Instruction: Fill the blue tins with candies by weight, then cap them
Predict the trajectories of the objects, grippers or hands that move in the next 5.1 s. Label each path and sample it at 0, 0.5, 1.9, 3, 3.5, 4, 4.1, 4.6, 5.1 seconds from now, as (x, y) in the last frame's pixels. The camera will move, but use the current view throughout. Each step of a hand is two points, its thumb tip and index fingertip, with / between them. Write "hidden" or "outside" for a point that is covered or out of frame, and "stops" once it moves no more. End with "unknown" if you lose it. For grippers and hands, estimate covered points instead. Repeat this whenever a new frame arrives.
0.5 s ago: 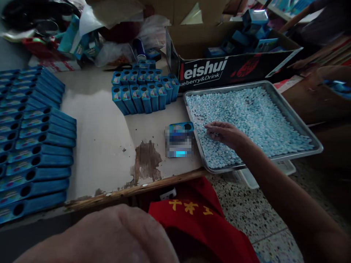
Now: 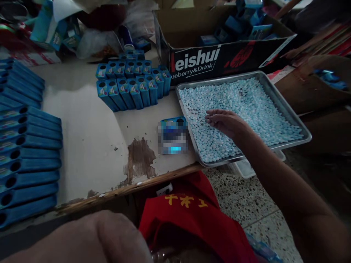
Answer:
blue candy tin: (174, 129) (174, 129) (174, 129) (173, 128) (18, 80) hidden hidden hidden hidden
blue candy tin: (107, 96) (107, 96) (107, 96) (107, 96) (107, 96) (107, 96) (107, 96) (90, 115) (171, 133)
right hand: (205, 120)/(207, 113) (201, 120)/(202, 121) (179, 122)/(182, 119) (187, 119)/(191, 117) (185, 122)/(188, 119) (182, 121)/(185, 120) (182, 120)/(185, 119) (189, 118)/(190, 114) (196, 111)/(197, 111)

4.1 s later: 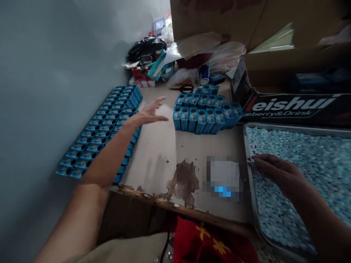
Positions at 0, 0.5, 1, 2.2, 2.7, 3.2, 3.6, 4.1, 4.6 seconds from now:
blue candy tin: (177, 118) (166, 125) (231, 170) (235, 172) (241, 171) (299, 167) (292, 166) (261, 154) (239, 169)
handful of blue and white candies: hidden hidden hidden hidden hidden (278, 172) (276, 170) (280, 171) (282, 179)
left hand: (166, 118)/(164, 101) (172, 129)/(164, 115) (234, 182)/(240, 160) (208, 175)/(203, 162) (234, 173)/(233, 163) (286, 155)/(298, 158) (269, 157)/(279, 159) (248, 157)/(243, 142) (221, 170)/(212, 150)
right hand: (250, 160)/(252, 160) (263, 164)/(265, 159) (275, 158)/(275, 158) (277, 185)/(286, 183) (272, 179)/(271, 172) (292, 148)/(283, 156) (288, 150)/(283, 155) (279, 158)/(284, 158) (272, 161)/(271, 161)

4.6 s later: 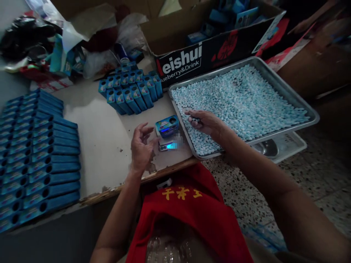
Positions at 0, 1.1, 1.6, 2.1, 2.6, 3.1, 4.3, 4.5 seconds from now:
blue candy tin: (167, 127) (167, 127) (167, 127) (167, 127) (167, 127) (167, 127) (176, 114) (173, 117)
handful of blue and white candies: (195, 120) (175, 120) (178, 114) hidden hidden hidden hidden hidden
left hand: (160, 136)/(147, 125) (141, 144)/(134, 137) (142, 145)/(138, 139) (143, 147)/(138, 142) (146, 146)/(142, 142) (147, 144)/(142, 140) (172, 123)/(179, 117) (171, 120)/(174, 112)
right hand: (185, 111)/(185, 112) (165, 121)/(169, 119) (177, 117)/(172, 109) (169, 116)/(167, 114) (163, 118)/(164, 115) (184, 109)/(192, 111) (186, 104)/(186, 112) (182, 113)/(182, 112)

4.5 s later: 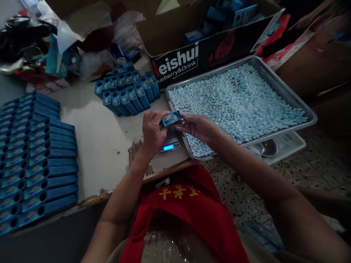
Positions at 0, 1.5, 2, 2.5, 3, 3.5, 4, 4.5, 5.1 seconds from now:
blue candy tin: (171, 120) (45, 103) (60, 130) hidden hidden hidden hidden hidden hidden
blue candy tin: (111, 104) (111, 104) (111, 104) (113, 111) (130, 131) (165, 129) stops
left hand: (168, 123)/(172, 115) (49, 104)/(34, 93) (69, 122)/(63, 122) (104, 120)/(97, 113) (105, 128)/(105, 125) (105, 126)/(105, 126) (105, 125)/(105, 125) (106, 126)/(105, 124) (108, 125)/(105, 122)
right hand: (179, 116)/(179, 115) (180, 117)/(178, 112) (132, 105)/(133, 108) (111, 106)/(113, 106) (126, 126)/(132, 126) (162, 121)/(174, 128) (188, 106)/(192, 106) (181, 109)/(181, 101) (202, 107)/(205, 111)

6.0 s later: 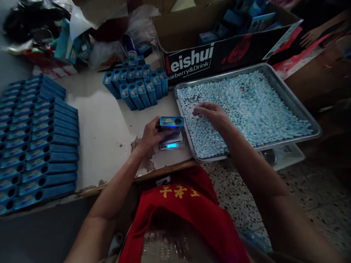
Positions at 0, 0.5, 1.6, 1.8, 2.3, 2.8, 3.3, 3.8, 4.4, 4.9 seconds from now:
blue candy tin: (171, 124) (192, 103) (168, 125) (168, 128) (168, 128) (168, 128) (168, 128) (168, 127) (185, 112) (168, 125)
left hand: (172, 131)/(166, 123) (184, 102)/(191, 101) (171, 132)/(162, 123) (160, 128)/(148, 115) (137, 119)/(133, 116) (140, 121)/(137, 117) (142, 121)/(139, 117) (172, 133)/(163, 121) (180, 113)/(184, 107) (172, 130)/(163, 118)
right hand: (193, 108)/(196, 111) (201, 93)/(197, 105) (192, 106)/(192, 108) (196, 105)/(192, 107) (194, 107)/(195, 106) (193, 109)/(194, 109) (191, 111)/(193, 112) (187, 116)/(189, 113) (192, 104)/(192, 108) (193, 119)/(194, 110)

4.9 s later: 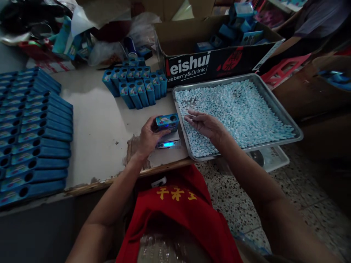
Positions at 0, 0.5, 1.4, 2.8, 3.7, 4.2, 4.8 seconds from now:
left hand: (169, 129)/(161, 118) (140, 118)/(136, 116) (144, 120)/(141, 118) (170, 123)/(164, 115) (157, 126)/(155, 115) (154, 124)/(154, 114) (165, 125)/(159, 114)
right hand: (190, 119)/(191, 111) (203, 113)/(203, 112) (181, 112)/(188, 113) (172, 104)/(170, 107) (172, 109)/(169, 114) (168, 109)/(168, 115) (173, 108)/(171, 104)

